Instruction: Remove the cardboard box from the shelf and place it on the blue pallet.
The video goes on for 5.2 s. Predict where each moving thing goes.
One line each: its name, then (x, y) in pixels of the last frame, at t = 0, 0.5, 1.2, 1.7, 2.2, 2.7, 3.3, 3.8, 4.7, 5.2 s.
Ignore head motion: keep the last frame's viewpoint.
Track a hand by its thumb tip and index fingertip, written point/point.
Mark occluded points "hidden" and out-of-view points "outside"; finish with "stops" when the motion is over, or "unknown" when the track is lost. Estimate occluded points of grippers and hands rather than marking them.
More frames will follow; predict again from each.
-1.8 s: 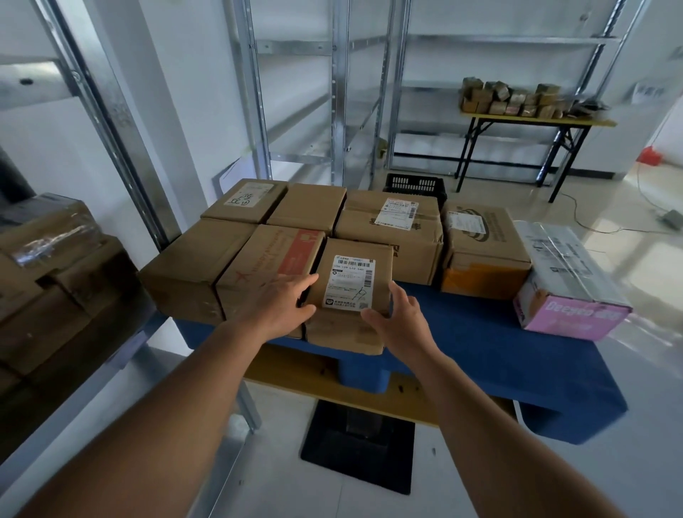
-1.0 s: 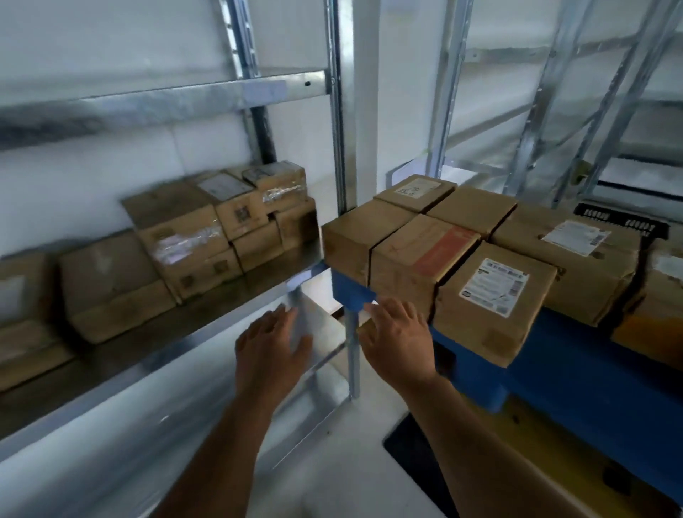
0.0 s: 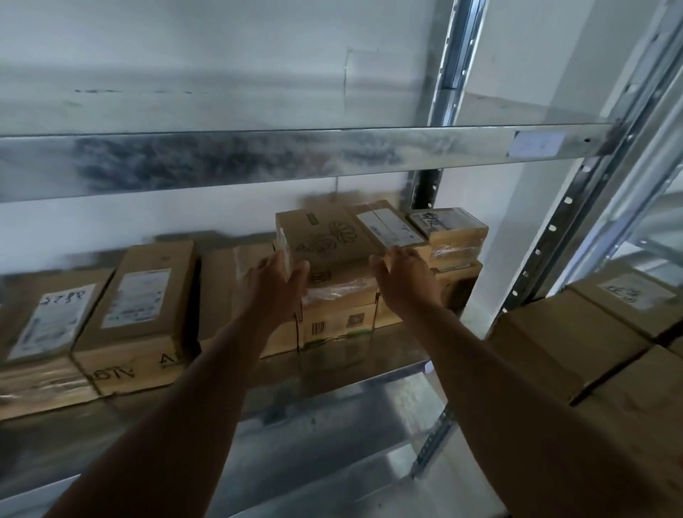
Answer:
cardboard box with flower drawing: (329, 249) (325, 254) (389, 321) outside outside outside outside outside outside outside
left hand: (304, 261)/(286, 261) (295, 262)/(301, 254) (356, 398)/(349, 338) outside outside outside outside outside outside outside/(501, 477)
right hand: (375, 254)/(383, 258) (369, 254)/(372, 276) (454, 384)/(443, 337) outside unknown

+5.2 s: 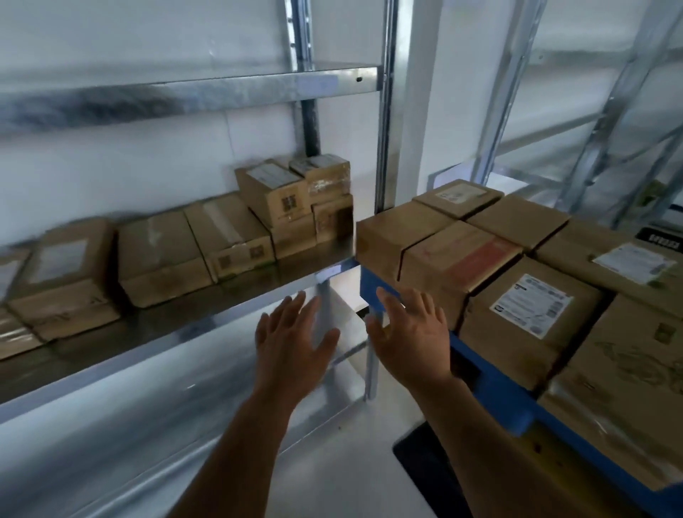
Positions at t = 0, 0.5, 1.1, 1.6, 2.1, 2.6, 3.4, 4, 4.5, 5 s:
narrow cardboard box with split white label: (273, 192) (273, 192) (273, 192) (273, 182) (266, 198) (310, 253) outside outside outside outside
left hand: (337, 323)/(315, 288) (239, 261)/(223, 243) (254, 199)/(244, 199) (261, 190)/(262, 189) (262, 235)/(254, 209) (298, 297)/(290, 258) outside outside outside outside
right hand: (371, 314)/(382, 294) (277, 253)/(287, 246) (301, 177)/(308, 184) (293, 180)/(295, 188) (290, 222)/(285, 201) (335, 294)/(336, 261) outside outside outside outside

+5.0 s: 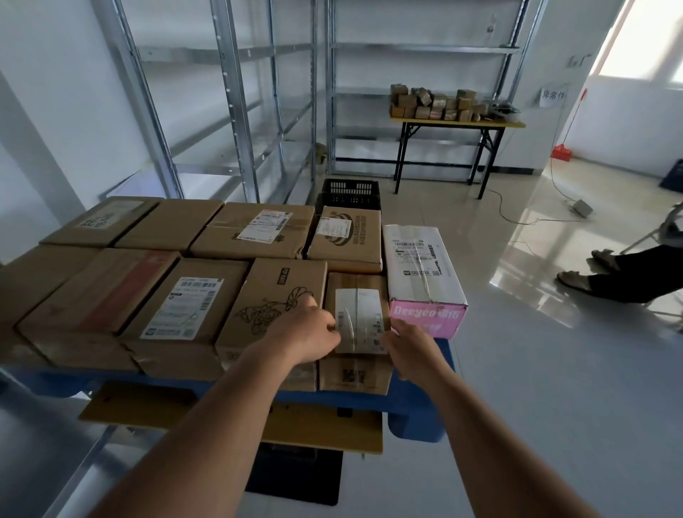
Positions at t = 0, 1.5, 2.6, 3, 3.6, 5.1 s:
narrow cardboard box with split white label: (356, 329) (368, 316) stops
small taped box with black handwriting on label: outside outside outside outside outside (268, 329)
left hand: (339, 329)/(335, 316) (152, 402)/(105, 365) outside outside outside (220, 367)/(191, 315)
right hand: (387, 332)/(379, 330) (182, 378)/(181, 359) outside outside outside (309, 337)/(331, 270)

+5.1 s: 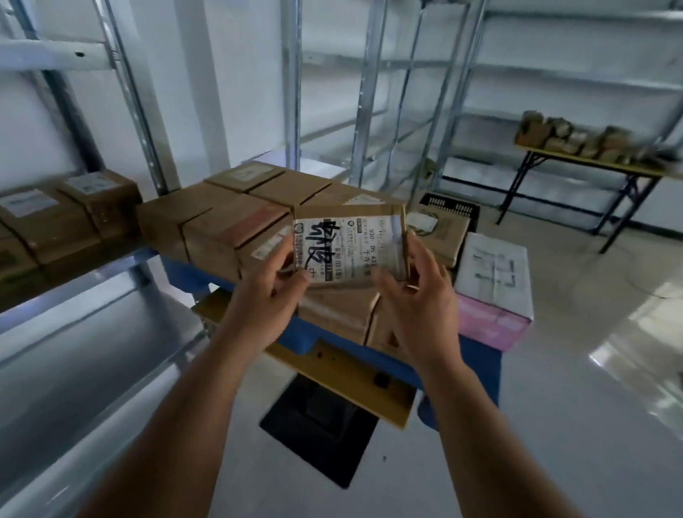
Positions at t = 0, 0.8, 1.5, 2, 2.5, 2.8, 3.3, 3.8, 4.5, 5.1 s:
small taped box with black handwriting on label: (350, 248) (512, 339) (491, 345) (489, 351) (492, 353) (494, 357) (508, 358) (508, 358) hidden hidden
left hand: (309, 267)/(302, 225) (475, 320)/(469, 292) (447, 332)/(453, 310) (451, 340)/(450, 320) (452, 340)/(450, 319) (451, 342)/(450, 323) (453, 332)/(453, 304) (350, 345)/(332, 305) outside unknown
right hand: (376, 268)/(409, 229) (526, 349)/(532, 338) (504, 352)/(508, 345) (504, 359)/(504, 349) (509, 361)/(502, 357) (509, 366)/(504, 364) (510, 325)/(516, 307) (385, 335)/(382, 321) outside/(17, 344) unknown

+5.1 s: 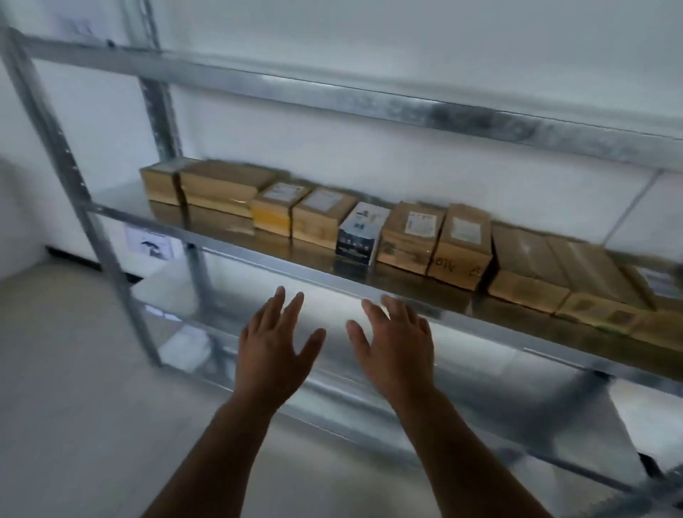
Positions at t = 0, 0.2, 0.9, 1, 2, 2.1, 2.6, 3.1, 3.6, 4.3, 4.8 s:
small cardboard box with white label and corner sticker: (168, 179) (168, 179) (168, 179) (168, 179) (165, 170) (165, 169) (138, 161) (170, 177) (270, 223) (495, 270) (680, 312)
left hand: (324, 332)/(302, 291) (248, 319)/(225, 288) (191, 219)/(174, 203) (180, 218)/(161, 203) (151, 159)/(155, 164) (151, 163)/(157, 167) (118, 181)/(123, 157) (149, 202)/(157, 173) (244, 247)/(253, 212) (451, 281)/(466, 254) (606, 314)/(642, 290)
right hand: (348, 322)/(364, 300) (274, 307)/(287, 286) (204, 208)/(215, 199) (193, 208)/(204, 200) (176, 169)/(175, 183) (173, 172)/(170, 179) (145, 180)/(158, 165) (173, 206)/(184, 174) (263, 258)/(288, 249) (466, 318)/(509, 304) (636, 363)/outside

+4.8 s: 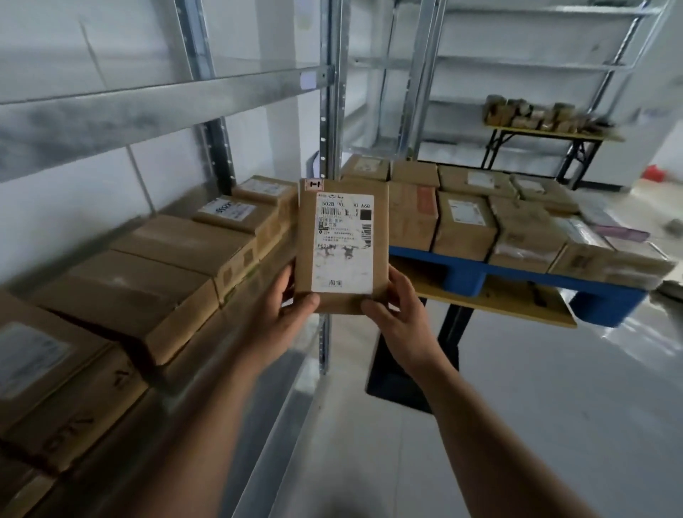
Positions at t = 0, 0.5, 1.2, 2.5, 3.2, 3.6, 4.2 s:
small cardboard box with white label and corner sticker: (343, 246) (418, 143) (391, 118) (375, 143) (386, 143) (386, 143) hidden
left hand: (319, 293)/(317, 254) (395, 170)/(389, 157) (379, 132)/(374, 127) (356, 168)/(344, 151) (364, 186)/(338, 186) (323, 242)/(293, 234) (224, 360)/(163, 357)
right hand: (362, 301)/(376, 262) (417, 190)/(431, 157) (400, 146)/(401, 129) (387, 168)/(387, 167) (371, 187)/(366, 185) (330, 236)/(322, 230) (238, 333)/(230, 333)

